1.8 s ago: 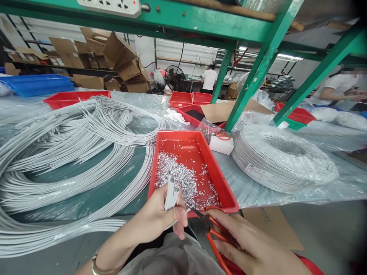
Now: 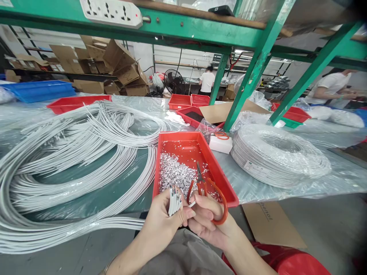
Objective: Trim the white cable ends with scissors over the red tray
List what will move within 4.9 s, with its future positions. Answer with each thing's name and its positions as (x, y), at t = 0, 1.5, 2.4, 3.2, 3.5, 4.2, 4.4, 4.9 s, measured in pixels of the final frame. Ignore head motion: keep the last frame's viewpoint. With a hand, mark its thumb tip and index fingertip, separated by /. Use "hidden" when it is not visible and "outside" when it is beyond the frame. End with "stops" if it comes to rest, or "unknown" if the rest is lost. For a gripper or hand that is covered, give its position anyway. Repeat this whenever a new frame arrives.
bundle of long white cables: (175, 203) (193, 225) (184, 204) (177, 197) (180, 200) (185, 201) (184, 194) (183, 193)
orange-handled scissors: (206, 191) (211, 185) (222, 225) (231, 217) (218, 203) (221, 203) (214, 176) (216, 221)
left hand: (196, 207)/(182, 210) (205, 234)/(201, 232) (200, 203)/(193, 209) (193, 203)/(192, 212) (197, 203)/(193, 208) (198, 199)/(189, 205) (196, 197)/(197, 206) (198, 195)/(191, 200)
right hand: (195, 193)/(200, 211) (199, 185)/(199, 187) (226, 241)/(212, 210) (222, 221)/(212, 204) (195, 203)/(201, 202) (197, 195)/(201, 200) (209, 184)/(209, 169) (217, 233)/(205, 201)

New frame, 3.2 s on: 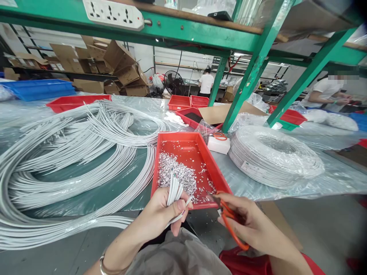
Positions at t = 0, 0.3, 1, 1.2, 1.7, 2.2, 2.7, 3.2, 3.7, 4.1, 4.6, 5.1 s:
bundle of long white cables: (174, 193) (177, 196) (182, 197) (181, 191) (180, 190) (182, 189) (180, 187) (182, 186) (184, 190) (180, 187) (175, 180) (178, 180)
orange-handled scissors: (227, 215) (215, 201) (217, 200) (211, 174) (212, 216) (214, 216) (221, 201) (212, 192) (214, 185) (210, 169) (204, 199) (207, 196)
left hand: (190, 199)/(189, 208) (194, 199)/(190, 204) (195, 196)/(187, 202) (193, 194)/(194, 203) (195, 192)/(188, 197) (197, 196)/(189, 200) (193, 193)/(190, 203) (195, 193)/(190, 197) (195, 193)/(191, 197) (191, 190)/(193, 198) (188, 179)/(183, 187) (191, 182)/(185, 186)
right hand: (217, 217)/(208, 201) (191, 199)/(198, 198) (194, 192)/(198, 196) (206, 181)/(207, 168) (213, 228)/(202, 198) (217, 222)/(204, 202) (203, 206)/(202, 200) (190, 197)/(201, 198) (195, 194)/(205, 197) (205, 178)/(208, 169) (211, 212)/(199, 189) (212, 204)/(199, 186)

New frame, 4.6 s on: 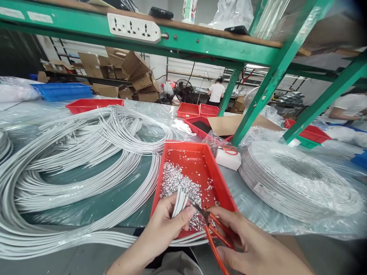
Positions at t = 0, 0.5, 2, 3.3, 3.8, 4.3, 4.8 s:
bundle of long white cables: (180, 203) (182, 202) (181, 195) (182, 197) stops
orange-handled scissors: (212, 229) (216, 226) (207, 187) (205, 191) (207, 192) (212, 196) (211, 196)
left hand: (195, 204)/(189, 212) (198, 208)/(191, 211) (198, 204)/(194, 208) (196, 207)/(192, 219) (196, 207)/(192, 223) (195, 207)/(192, 220) (197, 206)/(194, 211)
right hand: (220, 249)/(206, 215) (221, 239)/(205, 210) (192, 198)/(198, 201) (194, 196)/(209, 218) (194, 199)/(197, 209) (194, 205)/(196, 207) (191, 209)/(195, 212)

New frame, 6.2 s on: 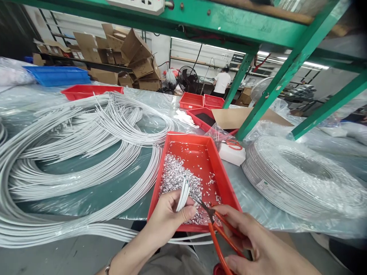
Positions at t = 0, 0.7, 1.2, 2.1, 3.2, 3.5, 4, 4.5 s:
bundle of long white cables: (183, 196) (183, 198) (178, 194) (185, 195) (178, 186) (177, 188) (178, 190) (179, 191)
orange-handled scissors: hidden (222, 231) (226, 215) (209, 183) (212, 213) (211, 215) stops
left hand: (199, 206)/(193, 206) (200, 210)/(193, 210) (195, 204)/(188, 205) (196, 200)/(197, 210) (191, 191)/(189, 200) (192, 194)/(189, 195) (192, 195)/(189, 199) (193, 196)/(189, 200)

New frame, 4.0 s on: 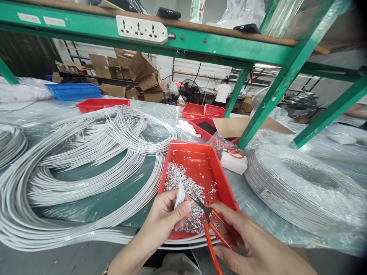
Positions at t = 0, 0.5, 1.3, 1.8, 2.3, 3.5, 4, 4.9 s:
orange-handled scissors: (210, 224) (211, 224) (216, 226) (221, 217) (220, 225) (207, 218) (207, 218) (229, 199)
left hand: (192, 201)/(190, 206) (193, 202)/(190, 207) (191, 200)/(188, 204) (196, 208)/(192, 209) (197, 206)/(194, 209) (193, 199)/(190, 203) (190, 195)/(187, 200) (189, 201)/(186, 207)
right hand: (220, 246)/(206, 209) (220, 246)/(206, 208) (232, 253)/(213, 203) (226, 224)/(217, 193) (226, 241)/(213, 209) (217, 246)/(202, 207) (213, 240)/(203, 202) (220, 211)/(215, 184)

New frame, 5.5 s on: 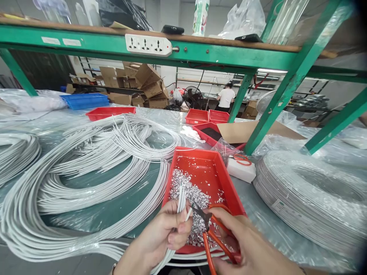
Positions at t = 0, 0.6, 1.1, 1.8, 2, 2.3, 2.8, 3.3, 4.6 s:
bundle of long white cables: (182, 202) (186, 204) (189, 209) (186, 203) (185, 204) (185, 204) (186, 201) (183, 204) (189, 196)
orange-handled scissors: (210, 231) (223, 208) (236, 181) (217, 229) (217, 230) (218, 231) (223, 225) (216, 204) hidden
left hand: (192, 212)/(185, 219) (198, 209)/(195, 216) (202, 215)/(199, 217) (202, 211)/(194, 213) (205, 211)/(193, 213) (205, 215)/(192, 215) (198, 208)/(194, 217) (200, 211)/(195, 219) (196, 220)/(202, 215)
right hand: (218, 259)/(203, 217) (210, 210)/(212, 183) (221, 193)/(223, 176) (228, 263)/(213, 213) (228, 256)/(212, 215) (227, 245)/(212, 214) (232, 237)/(214, 213) (196, 208)/(200, 219) unknown

